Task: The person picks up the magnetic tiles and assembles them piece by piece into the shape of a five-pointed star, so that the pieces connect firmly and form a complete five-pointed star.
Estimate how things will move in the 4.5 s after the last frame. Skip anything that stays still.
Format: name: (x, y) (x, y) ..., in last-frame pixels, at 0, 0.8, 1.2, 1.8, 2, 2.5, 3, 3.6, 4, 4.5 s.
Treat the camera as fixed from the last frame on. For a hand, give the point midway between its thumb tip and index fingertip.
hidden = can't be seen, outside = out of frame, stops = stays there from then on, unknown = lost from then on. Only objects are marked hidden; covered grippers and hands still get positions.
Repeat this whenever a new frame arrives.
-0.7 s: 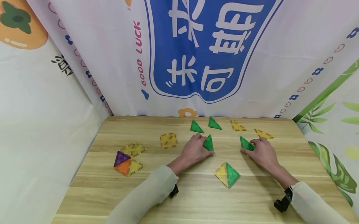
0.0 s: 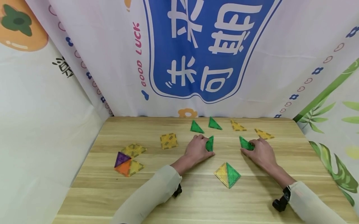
green triangular magnetic tile: (210, 144) (216, 146) (221, 148) (224, 150) (224, 151) (226, 153) stops
green triangular magnetic tile: (245, 144) (236, 154) (230, 157) (230, 157) (231, 158) stops
left hand: (207, 146) (210, 149) (215, 150) (218, 152) (220, 152) (212, 142) (197, 127) (195, 127) stops
right hand: (240, 146) (233, 155) (228, 158) (228, 159) (229, 161) (239, 153) (257, 140) stops

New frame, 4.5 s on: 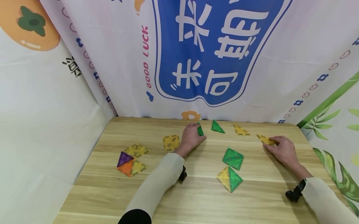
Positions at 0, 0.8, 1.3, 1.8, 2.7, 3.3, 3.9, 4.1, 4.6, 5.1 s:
green triangular magnetic tile: (200, 130) (192, 133) (189, 134) stops
yellow triangular magnetic tile: (265, 140) (231, 140) (208, 144) (198, 143) (195, 140) hidden hidden hidden hidden (194, 140)
left hand: (198, 131) (190, 135) (186, 137) (186, 138) (187, 136) (206, 135) (215, 134) (216, 135) (212, 135) (213, 133)
right hand: (262, 142) (228, 142) (205, 143) (194, 142) (195, 140) (224, 137) (232, 135) (232, 135) (236, 138) (238, 138)

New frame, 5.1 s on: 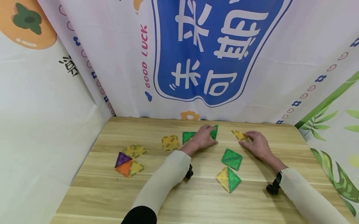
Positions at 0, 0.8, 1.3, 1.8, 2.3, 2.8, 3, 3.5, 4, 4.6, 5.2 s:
yellow triangular magnetic tile: (239, 135) (238, 135) (229, 139) (219, 142) stops
left hand: (211, 134) (210, 133) (207, 135) (206, 136) (206, 138) (204, 139) (200, 138) (181, 140) (159, 148) (138, 152) (130, 155)
right hand: (237, 138) (235, 137) (227, 140) (216, 143) (214, 143) (214, 142) (214, 143) (204, 151) (183, 169) (158, 180) (137, 186)

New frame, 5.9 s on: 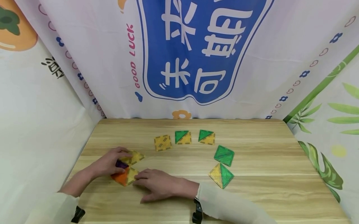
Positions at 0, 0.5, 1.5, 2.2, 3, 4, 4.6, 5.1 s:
purple, orange and yellow magnetic tile assembly: (128, 167) (144, 172) (181, 172) (186, 170) stops
left hand: (126, 163) (141, 168) (166, 171) (170, 168) (172, 169) (172, 168) (171, 166) (176, 168)
right hand: (132, 191) (152, 196) (187, 178) (188, 166) stops

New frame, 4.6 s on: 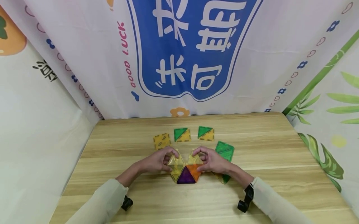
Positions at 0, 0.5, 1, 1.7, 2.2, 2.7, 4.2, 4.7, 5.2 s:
green triangular magnetic tile: (179, 133) (179, 133) (179, 133) (179, 133) (179, 133) (179, 133) (180, 139) (188, 144) (190, 150)
yellow triangular magnetic tile: (185, 137) (185, 137) (185, 137) (185, 137) (185, 137) (185, 137) (186, 143) (194, 149) (196, 156)
left hand: (171, 164) (176, 167) (176, 167) (176, 165) (171, 144) (172, 134) (176, 138) (183, 144) (186, 149)
right hand: (189, 163) (188, 165) (185, 162) (184, 159) (183, 141) (182, 138) (184, 140) (192, 147) (194, 152)

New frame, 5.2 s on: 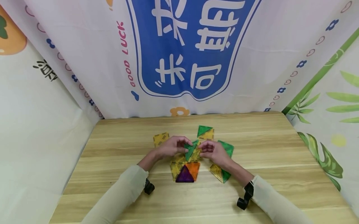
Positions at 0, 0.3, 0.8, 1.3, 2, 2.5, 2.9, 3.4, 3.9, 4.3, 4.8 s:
green triangular magnetic tile: (190, 149) (189, 152) (189, 152) (189, 154) (191, 160) stops
yellow triangular magnetic tile: (195, 155) (195, 157) (195, 157) (195, 159) (193, 168) stops
yellow square of magnetic tiles: (161, 139) (161, 139) (161, 139) (161, 139) (161, 139) (162, 141) (162, 141) (163, 142) (167, 142) (172, 143) (178, 148)
left hand: (185, 148) (185, 150) (179, 157) (177, 165) (170, 162) (156, 142) (153, 140) (156, 142) (161, 145) (165, 144) (171, 146)
right hand: (194, 152) (193, 153) (192, 150) (189, 154) (187, 161) (172, 144) (169, 142) (166, 142) (168, 143) (172, 145) (180, 149)

